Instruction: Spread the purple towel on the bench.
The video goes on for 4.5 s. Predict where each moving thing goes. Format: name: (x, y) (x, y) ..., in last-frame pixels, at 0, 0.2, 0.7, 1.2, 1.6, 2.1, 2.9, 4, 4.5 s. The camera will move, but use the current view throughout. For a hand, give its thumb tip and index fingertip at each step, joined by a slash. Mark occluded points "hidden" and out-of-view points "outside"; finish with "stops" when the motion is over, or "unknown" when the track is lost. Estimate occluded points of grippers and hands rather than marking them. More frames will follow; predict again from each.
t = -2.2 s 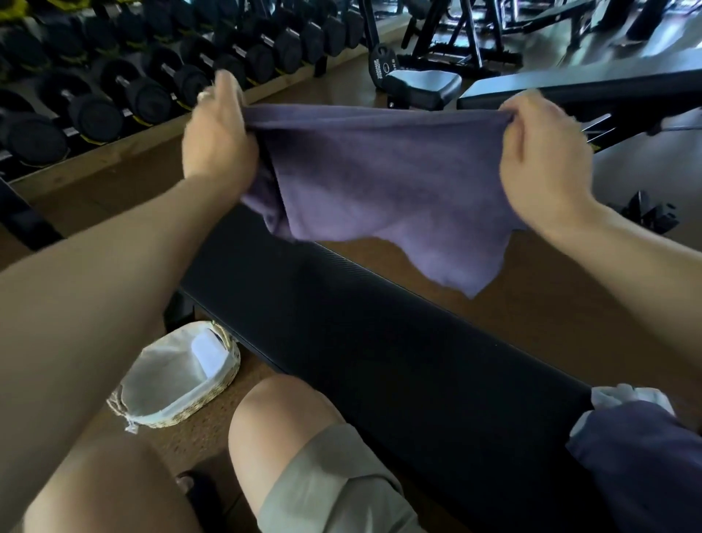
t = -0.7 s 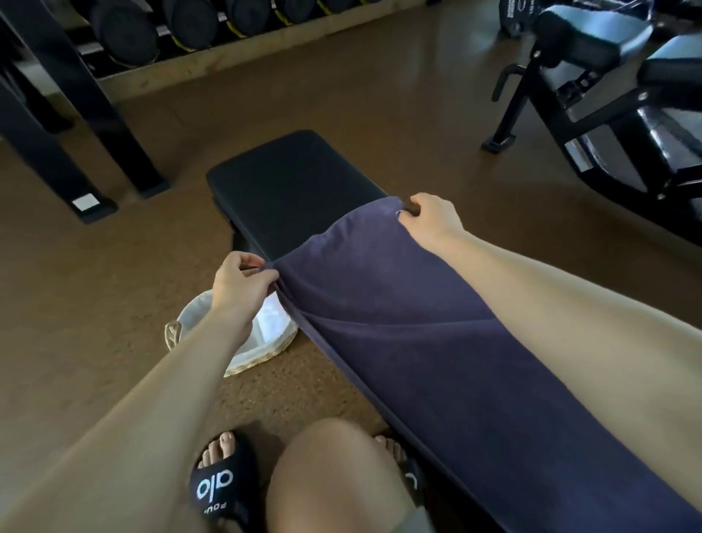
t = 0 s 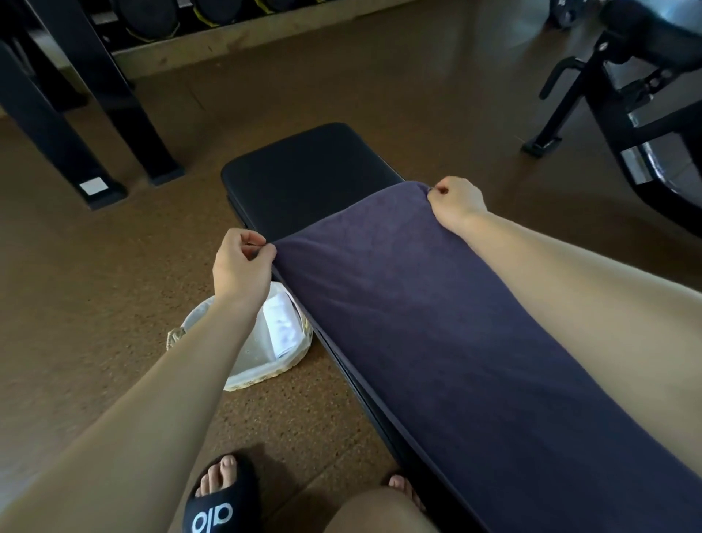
purple towel with Yoga Fitness logo: (477, 379) (483, 383) (470, 374) (468, 391) (505, 409) (533, 441) (560, 484) (515, 449) (513, 449)
left hand: (265, 243)/(258, 235) (259, 246)/(254, 238) (250, 254)/(250, 243) (311, 312)/(282, 299) (383, 411)/(368, 394) outside/(493, 498) outside outside outside
right hand: (434, 186)/(433, 196) (432, 190)/(432, 183) (390, 194)/(400, 172) (407, 288)/(415, 245) outside outside outside outside outside

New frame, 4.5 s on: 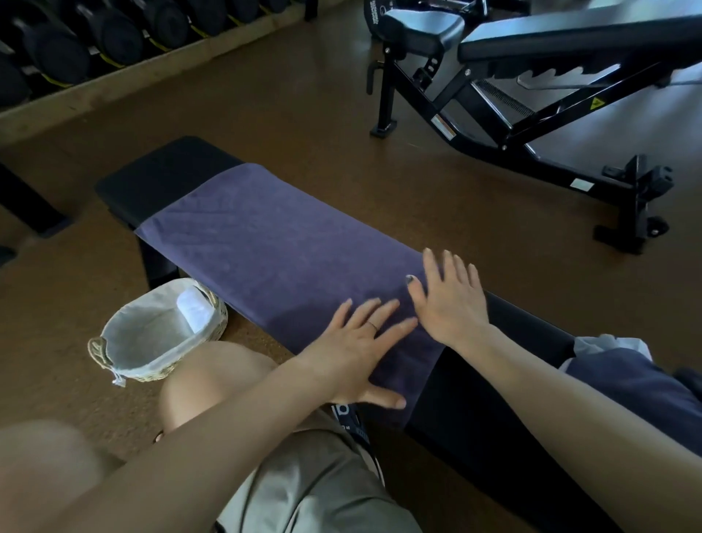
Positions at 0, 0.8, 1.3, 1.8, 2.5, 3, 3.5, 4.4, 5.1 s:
purple towel with Yoga Fitness logo: (307, 275) (314, 283) (318, 283) (311, 271) (309, 269) (302, 262) (296, 259) (316, 276) (318, 277)
left hand: (402, 397)/(415, 315) (368, 403)/(392, 305) (190, 239)/(160, 222) (140, 229)/(137, 229) (138, 233)/(138, 228) (136, 231)/(137, 226) (186, 205)/(170, 183) (218, 210)/(192, 187) (408, 439)/(435, 349)
right hand: (412, 274)/(429, 247) (378, 251)/(391, 229) (269, 189)/(279, 181) (257, 162)/(253, 159) (251, 155)/(253, 159) (253, 156)/(243, 149) (229, 154)/(235, 149) (254, 137)/(266, 122) (430, 267)/(435, 252)

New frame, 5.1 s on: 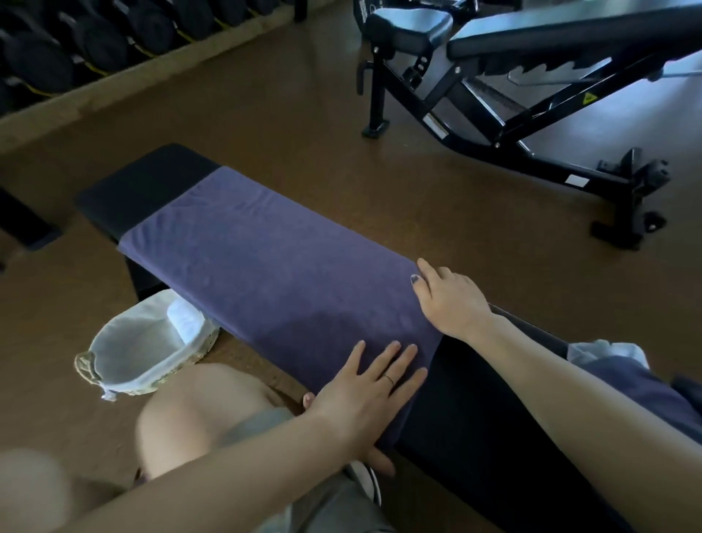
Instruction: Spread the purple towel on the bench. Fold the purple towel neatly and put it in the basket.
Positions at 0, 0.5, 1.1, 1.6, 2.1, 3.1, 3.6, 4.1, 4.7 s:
purple towel with Yoga Fitness logo: (302, 288) (296, 289) (292, 293) (284, 284) (284, 280) (302, 278) (344, 313) (356, 320) (328, 301)
left hand: (396, 457)/(424, 361) (396, 412)/(403, 351) (192, 246)/(180, 223) (156, 238)/(138, 220) (141, 237)/(120, 227) (178, 214)/(172, 215) (362, 405)/(361, 395) (242, 302)/(224, 298) (198, 284)/(191, 281)
right hand: (418, 274)/(424, 257) (408, 277)/(422, 254) (241, 218)/(249, 198) (206, 184)/(218, 167) (216, 168)/(229, 163) (316, 140)/(311, 138) (443, 267)/(439, 258) (380, 238)/(384, 218) (325, 199)/(319, 190)

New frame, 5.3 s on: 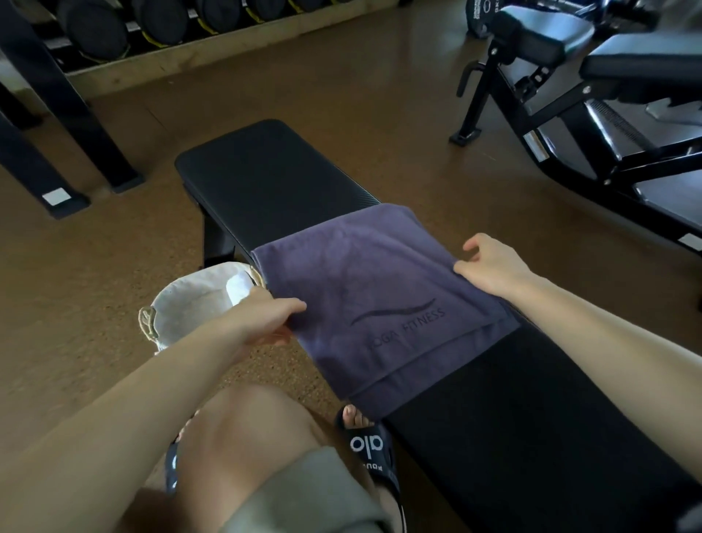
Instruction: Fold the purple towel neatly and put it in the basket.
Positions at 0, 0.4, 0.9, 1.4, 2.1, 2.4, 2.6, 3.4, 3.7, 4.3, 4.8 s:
purple towel with Yoga Fitness logo: (378, 299) (378, 301) (376, 303) (385, 310) (388, 312) (386, 314) (385, 317) (385, 313) (385, 313) (386, 316) (379, 287)
left hand: (304, 304)/(299, 303) (332, 359)/(338, 355) (339, 375)/(343, 365) (344, 389)/(350, 383) (366, 400)/(376, 406) (367, 398)/(375, 405) (358, 394)/(361, 394) (343, 403)/(341, 404) (340, 404)/(339, 403) (325, 396)/(326, 398) (255, 260)/(274, 256)
right hand: (456, 263)/(464, 246) (473, 289)/(488, 278) (489, 313)/(500, 286) (511, 307)/(507, 302) (510, 313)/(510, 311) (499, 308)/(496, 303) (502, 312)/(501, 307) (522, 316)/(517, 311) (520, 329)/(514, 323) (520, 342)/(513, 329) (528, 222)/(524, 212)

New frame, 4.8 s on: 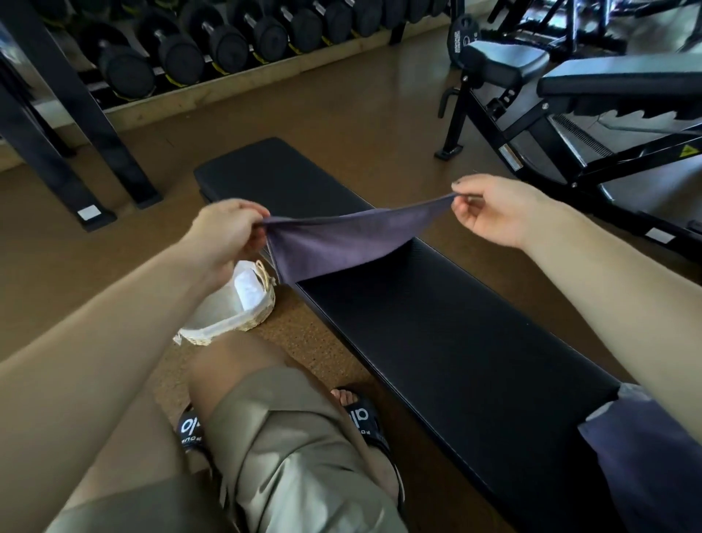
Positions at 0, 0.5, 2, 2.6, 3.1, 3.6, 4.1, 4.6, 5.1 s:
purple towel with Yoga Fitness logo: (346, 240) (342, 204) (329, 196) (323, 184) (321, 159) (348, 105) (357, 251) (347, 258) (351, 268)
left hand: (255, 221)/(268, 215) (243, 170)/(241, 171) (223, 142)/(216, 133) (210, 121)/(214, 116) (203, 83)/(201, 79) (243, 18)/(241, 18) (237, 259)/(255, 260) (220, 267)/(232, 269) (257, 249)/(249, 245)
right hand: (452, 188)/(450, 182) (451, 147)/(451, 145) (446, 133)/(450, 137) (447, 104)/(434, 109) (439, 80)/(430, 86) (467, 34)/(454, 36) (393, 345)/(384, 333) (365, 355)/(362, 348) (338, 262)/(338, 243)

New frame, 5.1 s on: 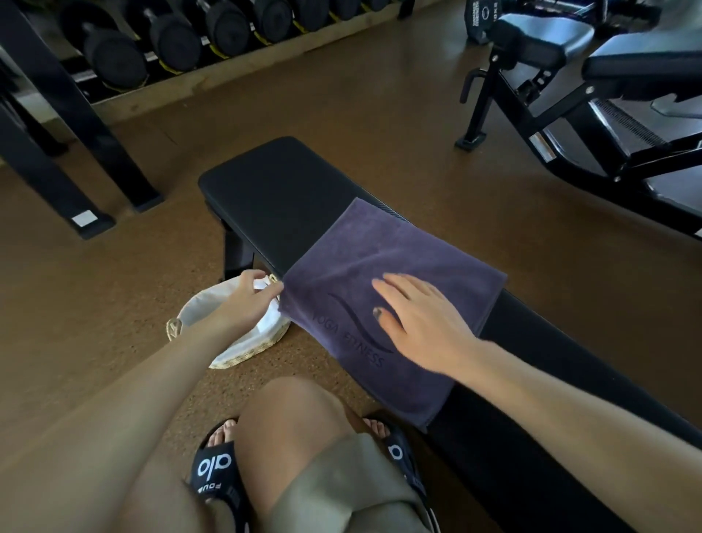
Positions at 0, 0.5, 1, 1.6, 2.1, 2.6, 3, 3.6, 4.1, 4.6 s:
purple towel with Yoga Fitness logo: (393, 306) (388, 314) (385, 319) (385, 299) (404, 292) (413, 303) (414, 302) (416, 304) (414, 304) (407, 304)
left hand: (278, 282)/(267, 274) (282, 283)/(279, 293) (282, 288)/(280, 294) (272, 274)/(276, 274) (314, 291)/(329, 281) (374, 382)/(389, 375) (380, 395)/(393, 386) (397, 401)/(396, 393) (398, 403)/(398, 399) (436, 373)/(429, 319)
right hand: (380, 305)/(377, 277) (360, 254)/(354, 227) (358, 227)/(358, 203) (370, 179)/(364, 188) (446, 185)/(431, 191) (497, 260)/(484, 261) (487, 275)/(488, 272) (489, 276)/(487, 269) (491, 277)/(489, 261) (416, 293)/(407, 269)

